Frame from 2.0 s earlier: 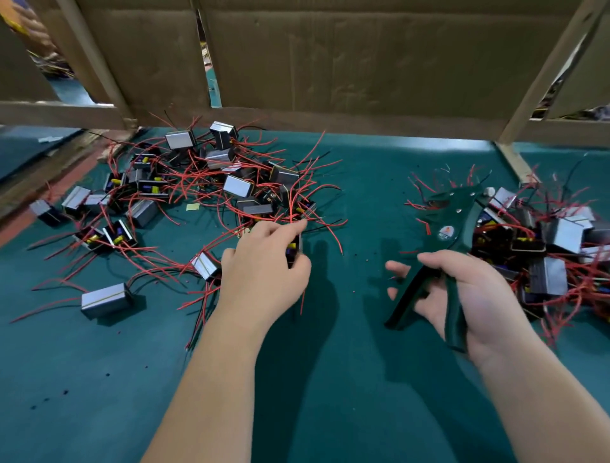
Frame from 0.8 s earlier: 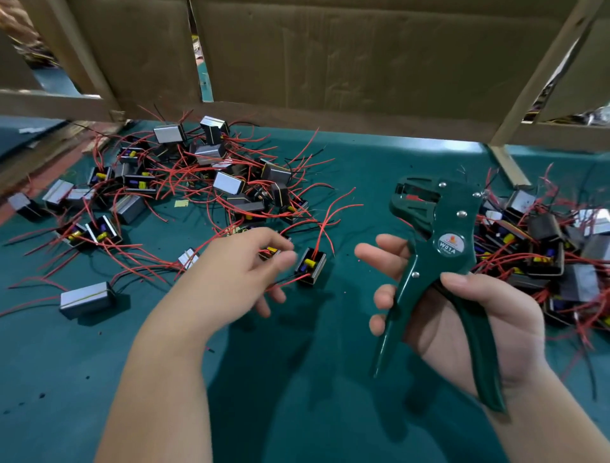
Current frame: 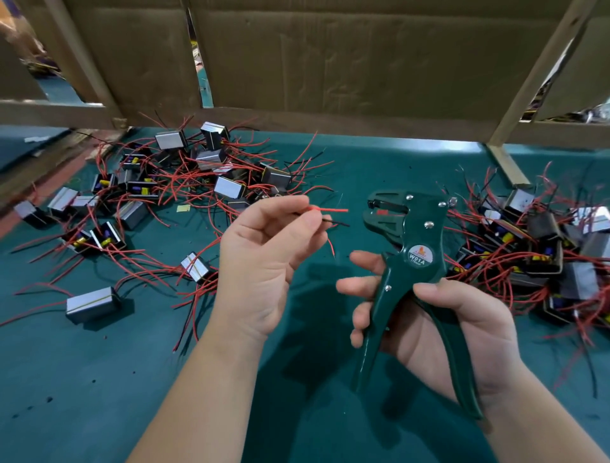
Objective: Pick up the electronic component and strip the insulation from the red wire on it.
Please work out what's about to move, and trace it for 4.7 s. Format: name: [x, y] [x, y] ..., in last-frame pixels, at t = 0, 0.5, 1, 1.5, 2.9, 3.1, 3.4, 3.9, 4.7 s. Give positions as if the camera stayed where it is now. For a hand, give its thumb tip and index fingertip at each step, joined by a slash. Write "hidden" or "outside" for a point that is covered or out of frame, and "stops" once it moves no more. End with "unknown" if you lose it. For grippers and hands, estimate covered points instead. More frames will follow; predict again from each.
green wire stripper: [416, 264] [409, 280] [407, 285] [406, 286] [391, 282] [392, 277] [378, 275] [381, 283] [422, 255]
small black-and-silver component with red wires: hidden hidden [273, 199] [270, 196] [274, 248] hidden hidden hidden [277, 209]
left hand: [317, 220]/[314, 205] [333, 221]/[319, 213] [333, 228]/[324, 218] [332, 228]/[322, 218] [282, 208]/[280, 202] [288, 206]/[283, 196] [301, 206]/[287, 184] [319, 212]/[298, 191] [320, 248]/[333, 202]
right hand: [417, 293]/[345, 263] [391, 312]/[336, 284] [395, 278]/[342, 304] [405, 277]/[350, 313] [394, 273]/[346, 280] [382, 281]/[343, 275] [365, 323]/[316, 289] [357, 329]/[328, 308] [414, 271]/[378, 273]

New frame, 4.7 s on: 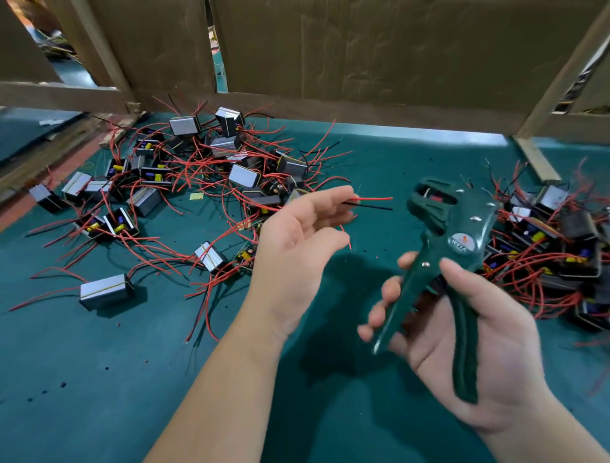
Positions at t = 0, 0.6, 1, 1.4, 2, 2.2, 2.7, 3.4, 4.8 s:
green wire stripper: [455, 252] [446, 246] [551, 228] [515, 240] [463, 243] [445, 248] [458, 252] [414, 271] [423, 264]
small black-and-silver component with red wires: [297, 199] [378, 242] hidden hidden hidden hidden hidden [456, 235] [456, 235]
small black-and-silver component with red wires: hidden [281, 236] [296, 240] [311, 257] [346, 298] [347, 297] [326, 270] [291, 233] [313, 261]
left hand: [340, 241]/[355, 193] [363, 276]/[354, 293] [287, 234]/[286, 219] [313, 223]/[307, 235] [373, 261]/[374, 266] [370, 257]/[372, 266] [330, 214]/[337, 225] [336, 217]/[344, 224] [331, 209]/[331, 232]
right hand: [445, 269]/[404, 269] [462, 272]/[374, 232] [478, 257]/[493, 222] [467, 255]/[461, 233] [459, 298]/[376, 247] [428, 311]/[366, 248] [414, 323]/[370, 230] [404, 322]/[357, 315] [430, 292]/[368, 283]

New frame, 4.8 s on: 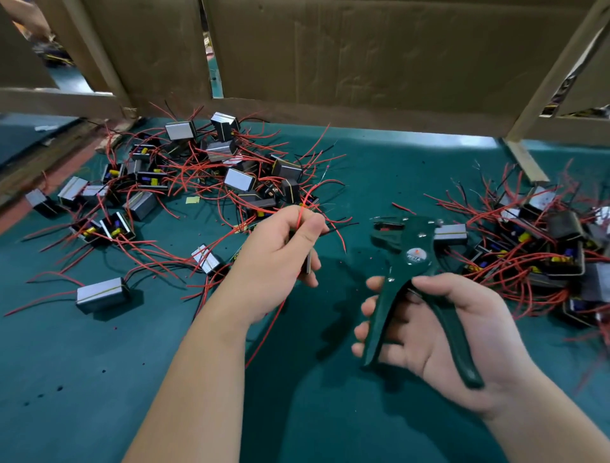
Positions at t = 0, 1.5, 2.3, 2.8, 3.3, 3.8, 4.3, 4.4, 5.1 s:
green wire stripper: [413, 263] [397, 288] [457, 247] [477, 243] [439, 246] [501, 238] [478, 239] [475, 237] [475, 251]
small black-and-silver component with red wires: [307, 263] [270, 234] [376, 244] [376, 244] hidden hidden hidden hidden hidden
small black-and-silver component with red wires: [206, 260] [206, 260] [206, 260] [206, 260] [206, 260] [223, 231] [240, 204] [242, 195] [317, 247]
small black-and-silver component with red wires: [102, 295] [102, 295] [102, 295] [102, 295] [102, 295] [102, 295] [172, 268] [176, 265] [217, 241]
left hand: [324, 211]/[325, 234] [312, 237]/[293, 252] [331, 236]/[343, 241] [342, 245]/[346, 245] [374, 277]/[389, 276] [250, 249]/[225, 224] [251, 216]/[225, 156] [257, 203]/[205, 144] [331, 255]/[336, 233]
right hand: [419, 291]/[360, 283] [390, 348]/[351, 337] [445, 265]/[405, 264] [453, 268]/[411, 248] [452, 281]/[370, 250] [458, 257]/[453, 241] [446, 260]/[419, 236] [446, 263]/[416, 235] [431, 271]/[434, 266]

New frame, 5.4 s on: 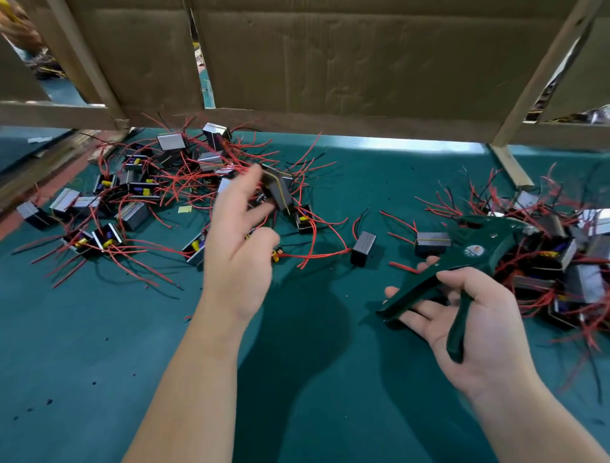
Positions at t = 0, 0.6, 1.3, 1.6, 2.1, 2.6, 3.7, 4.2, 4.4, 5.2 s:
green wire stripper: [469, 256] [421, 253] [445, 246] [460, 241] [428, 248] [438, 245] [419, 255] [411, 256] [411, 253] [434, 247]
small black-and-silver component with red wires: [276, 189] [175, 193] [229, 217] [249, 226] [281, 240] [324, 284] [327, 241] [343, 276] [343, 280] [345, 293]
small black-and-gray component with red wires: [363, 248] [363, 248] [363, 248] [297, 158] [27, 274] stops
left hand: [268, 234]/[263, 167] [167, 179]/[216, 153] [340, 267]/[324, 261] [246, 194]/[260, 199] [283, 206]/[286, 184] [340, 251]/[367, 242] [312, 209]/[301, 209] [327, 260]/[356, 220] [362, 269]/[372, 277] [353, 263]/[351, 267]
right hand: [429, 276]/[426, 270] [408, 296]/[364, 251] [434, 280]/[397, 247] [443, 272]/[405, 238] [446, 284]/[368, 254] [460, 284]/[367, 248] [417, 265]/[340, 240] [437, 289]/[346, 260] [427, 274]/[346, 254] [425, 263]/[358, 238]

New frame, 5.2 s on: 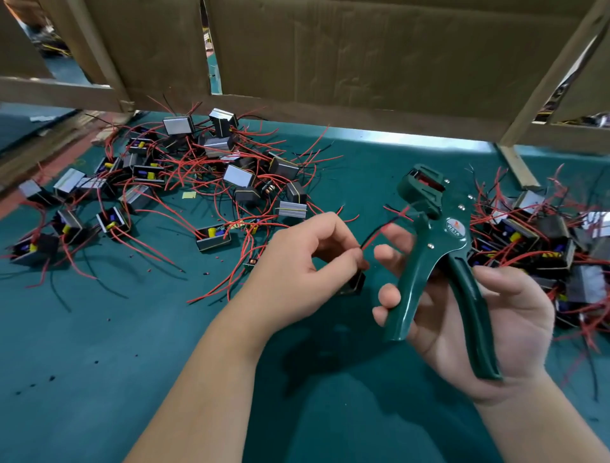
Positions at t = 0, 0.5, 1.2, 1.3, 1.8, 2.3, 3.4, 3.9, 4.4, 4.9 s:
green wire stripper: [444, 239] [456, 237] [414, 253] [405, 261] [403, 269] [398, 273] [396, 262] [397, 274] [410, 261] [385, 269]
small black-and-silver component with red wires: [352, 282] [333, 271] hidden hidden hidden hidden [292, 263] [307, 261] [323, 259] [339, 257]
left hand: [361, 252]/[359, 257] [340, 221]/[342, 233] [337, 213]/[344, 216] [335, 213]/[338, 210] [332, 214]/[336, 217] [326, 219]/[330, 229] [324, 207]/[328, 209] [329, 217]/[336, 217] [324, 211]/[345, 228] [328, 205]/[344, 208]
right hand: [435, 254]/[367, 228] [440, 254]/[363, 235] [419, 294]/[357, 272] [409, 303]/[348, 283] [395, 317]/[351, 307] [395, 329]/[352, 314] [404, 298]/[346, 286] [375, 322]/[339, 308] [405, 302]/[374, 304] [378, 325]/[317, 277]

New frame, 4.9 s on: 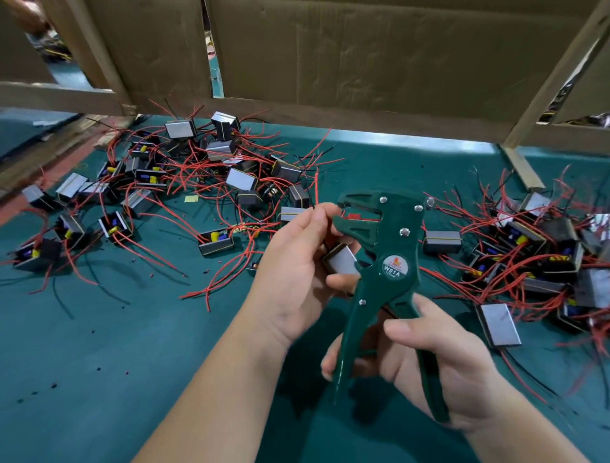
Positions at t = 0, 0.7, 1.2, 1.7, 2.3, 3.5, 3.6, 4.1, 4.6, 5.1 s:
green wire stripper: [390, 275] [494, 236] [465, 244] [443, 248] [400, 264] [412, 277] [409, 275] [413, 265] [412, 276] [404, 281]
small black-and-silver component with red wires: [215, 242] [226, 239] [283, 256] [291, 263] [304, 275] [300, 281] [296, 287] [304, 281] [299, 290] hidden
left hand: [331, 209]/[348, 212] [220, 247]/[218, 220] [285, 231]/[297, 228] [356, 263]/[346, 260] [343, 219]/[342, 221] [338, 206]/[345, 203] [323, 196]/[339, 201] [321, 208]/[338, 217] [341, 217]/[349, 211] [336, 228]/[341, 224]
right hand: [385, 334]/[321, 283] [450, 267]/[447, 238] [430, 282]/[416, 241] [463, 293]/[364, 252] [403, 315]/[339, 287] [396, 321]/[341, 297] [395, 322]/[344, 295] [405, 319]/[351, 286] [396, 321]/[352, 308] [387, 328]/[353, 313]

